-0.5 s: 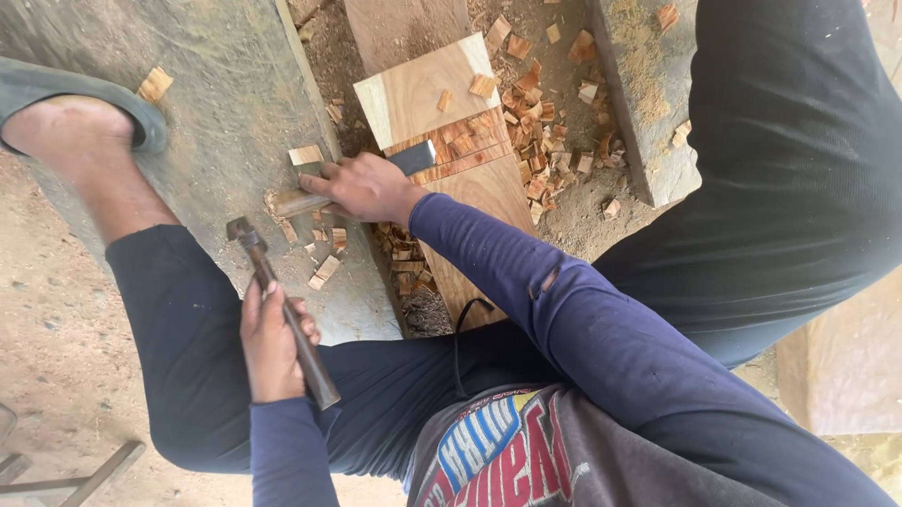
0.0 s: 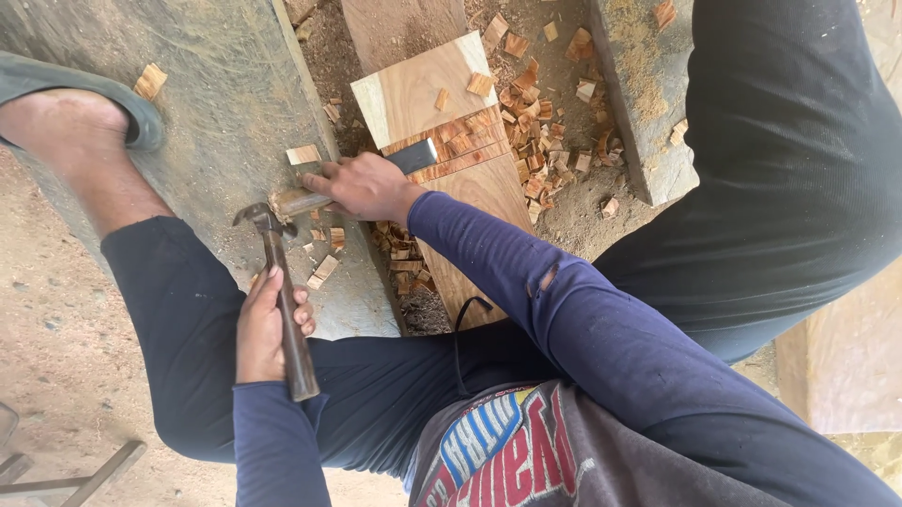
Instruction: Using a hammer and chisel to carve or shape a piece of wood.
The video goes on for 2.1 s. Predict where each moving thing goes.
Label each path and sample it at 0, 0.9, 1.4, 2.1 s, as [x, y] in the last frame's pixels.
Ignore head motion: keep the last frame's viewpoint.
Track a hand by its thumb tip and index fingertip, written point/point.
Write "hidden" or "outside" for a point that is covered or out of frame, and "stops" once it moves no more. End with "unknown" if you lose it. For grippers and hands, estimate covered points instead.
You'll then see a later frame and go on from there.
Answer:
claw hammer with dark handle: [283, 296] [262, 300] [294, 295] [276, 304]
left hand: [274, 270]/[284, 263] [247, 275]/[258, 269] [287, 270]/[291, 255] [265, 278]/[277, 267]
right hand: [327, 211]/[301, 174] [332, 218]/[308, 183] [338, 217]/[313, 182] [323, 205]/[320, 190]

